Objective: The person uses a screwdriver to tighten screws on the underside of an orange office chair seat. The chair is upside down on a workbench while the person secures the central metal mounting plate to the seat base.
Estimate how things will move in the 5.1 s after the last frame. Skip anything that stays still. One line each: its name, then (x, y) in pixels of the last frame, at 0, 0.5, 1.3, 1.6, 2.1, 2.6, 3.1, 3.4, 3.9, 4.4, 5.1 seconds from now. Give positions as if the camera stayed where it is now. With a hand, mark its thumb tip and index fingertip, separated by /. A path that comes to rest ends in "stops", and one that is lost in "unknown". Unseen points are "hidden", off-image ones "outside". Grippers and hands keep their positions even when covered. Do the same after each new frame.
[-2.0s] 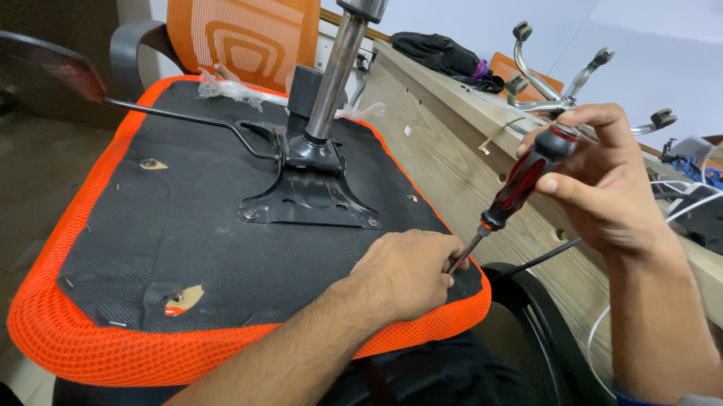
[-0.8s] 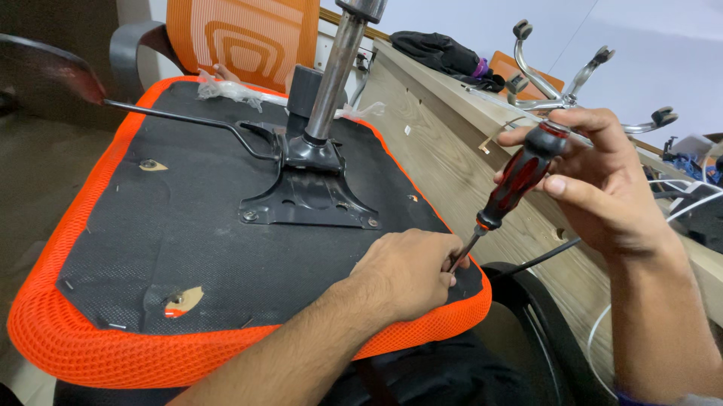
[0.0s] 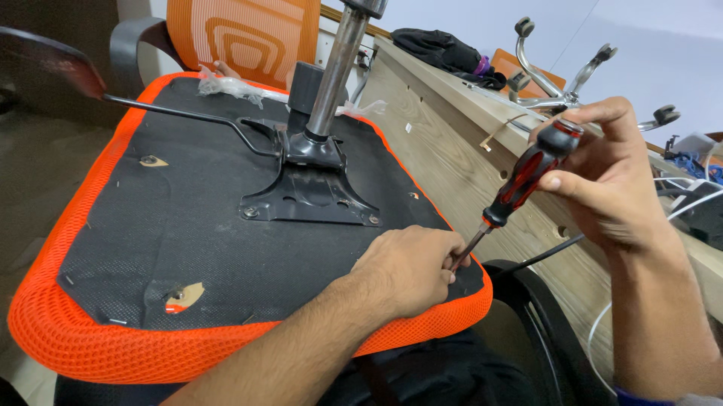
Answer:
red and black screwdriver: (520, 187) (515, 189) (516, 191) (517, 190) (516, 191) (509, 186) (511, 184) (513, 159) (494, 175) (486, 184) (488, 179)
left hand: (450, 280)/(450, 275) (453, 281)/(448, 276) (453, 282)/(452, 271) (451, 280)/(454, 272) (453, 279)/(453, 274) (450, 281)/(452, 271) (445, 281)/(450, 269) (410, 230)/(414, 196) (368, 229)/(363, 203) (347, 229)/(339, 200) (361, 234)/(348, 204)
right hand: (541, 180)/(569, 132) (550, 177)/(567, 129) (540, 181)/(566, 128) (552, 173)/(564, 126) (555, 177)/(564, 122) (529, 184)/(546, 115) (520, 171)/(553, 108) (543, 138)/(586, 99) (450, 171)/(448, 162) (458, 171)/(433, 187) (466, 165)/(437, 187)

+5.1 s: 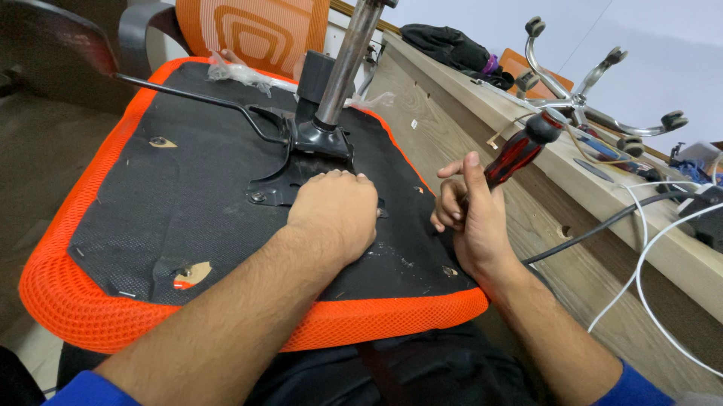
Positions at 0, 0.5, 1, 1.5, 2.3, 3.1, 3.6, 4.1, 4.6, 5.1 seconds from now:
red and black screwdriver: (498, 170) (503, 165) (503, 166) (503, 166) (504, 165) (451, 149) (402, 190) (481, 147) (454, 129) (464, 138)
left hand: (367, 221)/(354, 192) (419, 246)/(393, 211) (376, 214)/(342, 158) (368, 226)/(348, 186) (356, 230)/(357, 216) (359, 221)/(358, 204) (361, 219)/(331, 180) (391, 245)/(373, 237) (382, 215)/(381, 211) (389, 212)/(382, 206)
right hand: (477, 155)/(445, 176) (481, 151)/(447, 173) (478, 151)/(446, 174) (479, 150)/(447, 174) (479, 151)/(446, 176) (419, 144)/(426, 145) (394, 201)/(383, 180) (456, 133)/(444, 146) (445, 115)/(417, 130) (452, 124)/(428, 129)

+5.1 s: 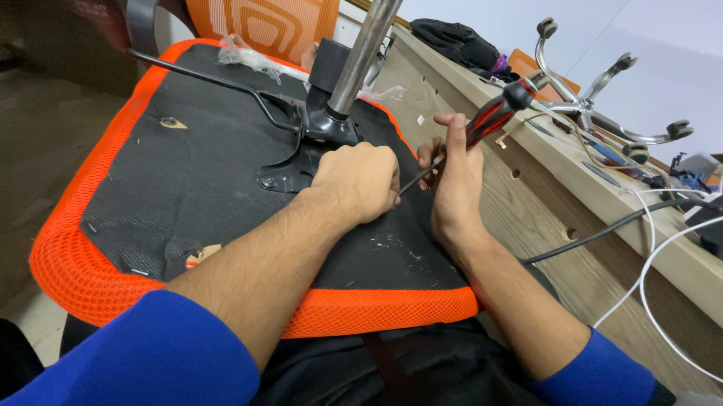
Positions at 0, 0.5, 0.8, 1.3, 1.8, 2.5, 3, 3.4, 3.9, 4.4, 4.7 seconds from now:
red and black screwdriver: (474, 132) (478, 130) (477, 132) (468, 129) (467, 122) (464, 119) (458, 113) stops
left hand: (394, 204)/(387, 197) (393, 208)/(390, 194) (390, 202)/(388, 197) (393, 203)/(384, 200) (397, 205)/(388, 195) (392, 196)/(392, 193) stops
right hand: (463, 117)/(437, 121) (469, 117)/(440, 116) (463, 118)/(442, 116) (433, 129)/(459, 109) (446, 127)/(450, 129) (445, 133)/(447, 130) (438, 135)/(442, 135) stops

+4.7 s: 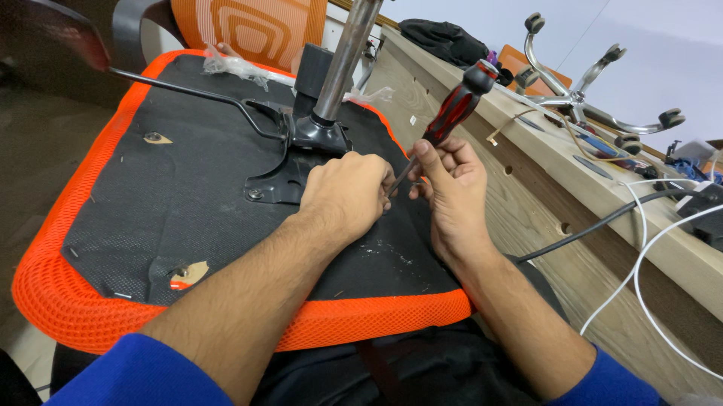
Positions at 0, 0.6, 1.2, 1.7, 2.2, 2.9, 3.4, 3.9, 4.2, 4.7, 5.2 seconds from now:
red and black screwdriver: (444, 121) (446, 121) (445, 120) (447, 120) (444, 122) (444, 129) (441, 127) (441, 128) (442, 127) (447, 128) (452, 134)
right hand: (422, 145)/(427, 144) (425, 144)/(429, 144) (425, 144)/(429, 148) (426, 132)/(444, 113) (447, 83)/(448, 71) (460, 74)/(488, 50) (440, 75)/(451, 56) (439, 76)/(445, 59) (439, 78)/(440, 61) (447, 78)/(448, 59) (504, 53)/(474, 60)

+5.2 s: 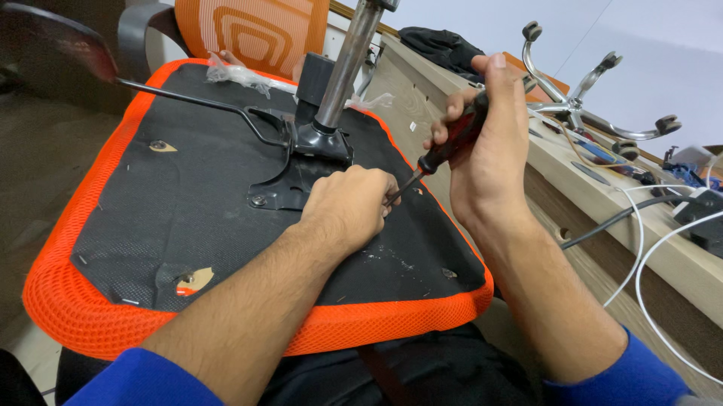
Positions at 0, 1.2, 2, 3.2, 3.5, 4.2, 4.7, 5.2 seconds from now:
red and black screwdriver: (452, 140) (451, 137) (449, 134) (433, 127) (429, 118) (427, 121) (434, 122) (446, 122)
left hand: (383, 209)/(388, 207) (382, 210)/(386, 204) (384, 209)/(388, 200) (387, 208)/(386, 201) (388, 206)/(383, 198) (386, 206)/(383, 202) (386, 204)/(387, 196) (383, 209)/(388, 191)
right hand: (503, 61)/(473, 68) (505, 58)/(477, 57) (494, 71)/(478, 62) (459, 99)/(482, 73) (425, 135)/(441, 125) (412, 151)/(421, 143) (422, 146)/(423, 143) (421, 147)/(425, 146)

